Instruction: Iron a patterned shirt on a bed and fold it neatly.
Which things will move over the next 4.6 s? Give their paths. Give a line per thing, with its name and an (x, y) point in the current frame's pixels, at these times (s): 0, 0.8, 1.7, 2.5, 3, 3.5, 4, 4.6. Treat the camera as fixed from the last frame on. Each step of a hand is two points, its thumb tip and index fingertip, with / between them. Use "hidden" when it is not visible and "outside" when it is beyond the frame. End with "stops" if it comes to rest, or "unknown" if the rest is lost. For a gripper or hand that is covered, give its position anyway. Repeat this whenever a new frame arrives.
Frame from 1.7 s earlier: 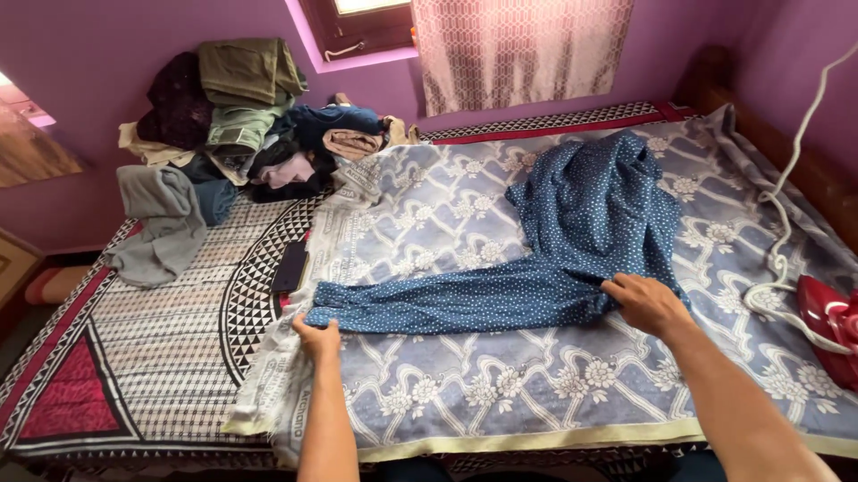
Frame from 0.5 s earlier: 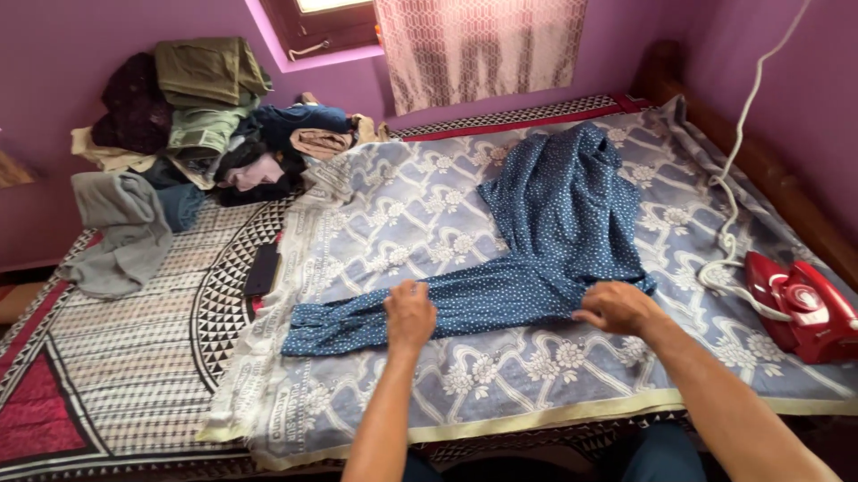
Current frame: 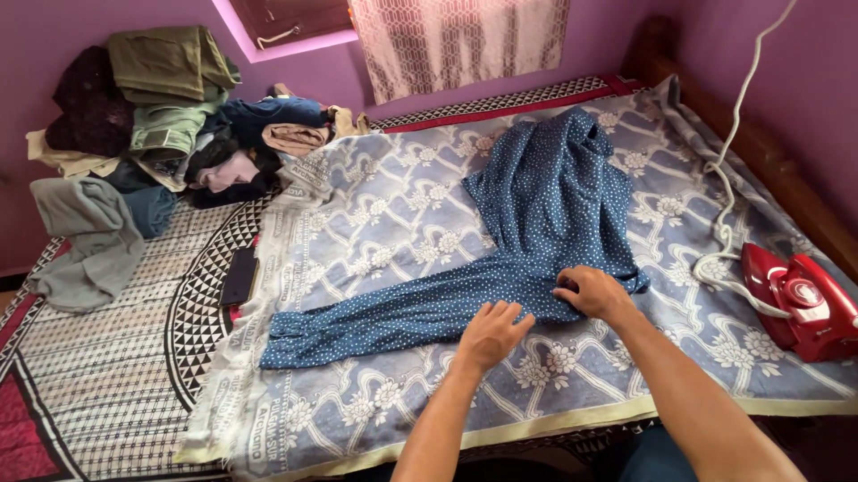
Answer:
left hand: (526, 337)/(529, 317) (434, 293)/(427, 277) (485, 316)/(473, 293) (377, 339)/(356, 317) (300, 323)/(266, 319) (291, 318)/(273, 314) (455, 318)/(442, 299) (458, 315)/(431, 284)
right hand: (555, 293)/(560, 282) (526, 278)/(514, 268) (503, 316)/(498, 287) (466, 326)/(469, 296) (400, 343)/(397, 311) (397, 338)/(391, 313) (484, 299)/(484, 291) (483, 315)/(483, 279)

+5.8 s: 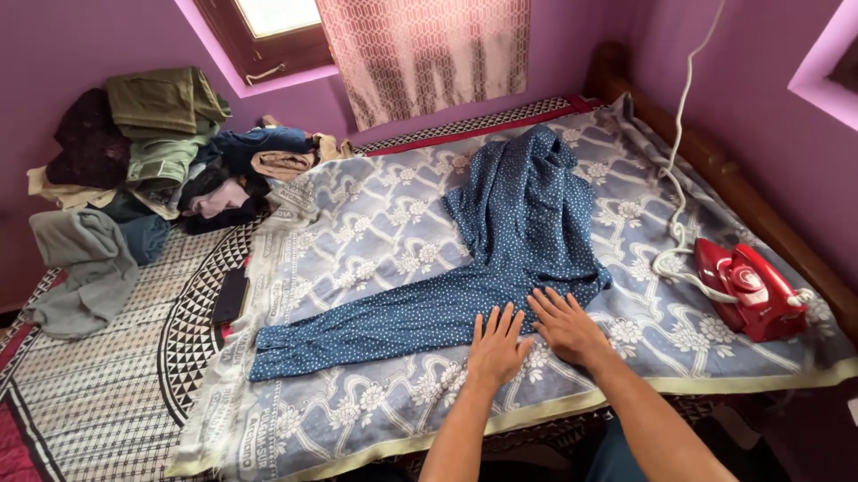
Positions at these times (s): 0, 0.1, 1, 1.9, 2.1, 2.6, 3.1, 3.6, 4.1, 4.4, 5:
left hand: (532, 341)/(520, 311) (532, 343)/(519, 312) (449, 313)/(421, 286) (496, 323)/(480, 299) (473, 327)/(448, 300) (398, 322)/(365, 312) (462, 325)/(442, 298) (460, 327)/(441, 299) (462, 333)/(444, 305) (460, 338)/(443, 312) (459, 345)/(441, 318)
right hand: (535, 324)/(530, 295) (535, 326)/(530, 297) (456, 303)/(453, 276) (497, 326)/(491, 296) (496, 329)/(497, 294) (498, 329)/(503, 295) (474, 320)/(470, 291) (454, 304)/(451, 275) (495, 328)/(495, 295) (505, 330)/(510, 298) (499, 336)/(508, 303)

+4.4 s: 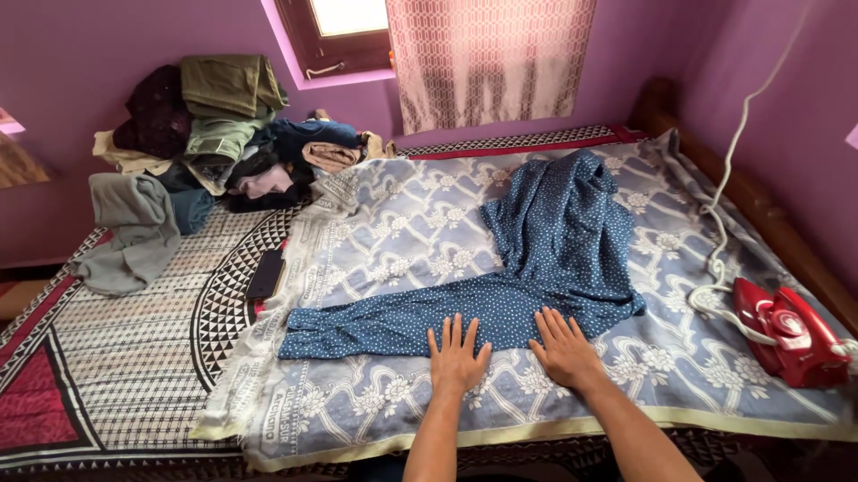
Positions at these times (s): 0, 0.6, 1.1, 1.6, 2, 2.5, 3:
left hand: (488, 346)/(473, 318) (486, 352)/(470, 324) (442, 345)/(427, 322) (434, 331)/(410, 315) (477, 341)/(452, 312) (465, 318)/(445, 291) (463, 327)/(449, 300)
right hand: (533, 344)/(541, 313) (526, 349)/(538, 318) (515, 350)/(516, 322) (504, 333)/(512, 330) (487, 333)/(494, 306) (473, 312)/(482, 281) (508, 327)/(511, 295)

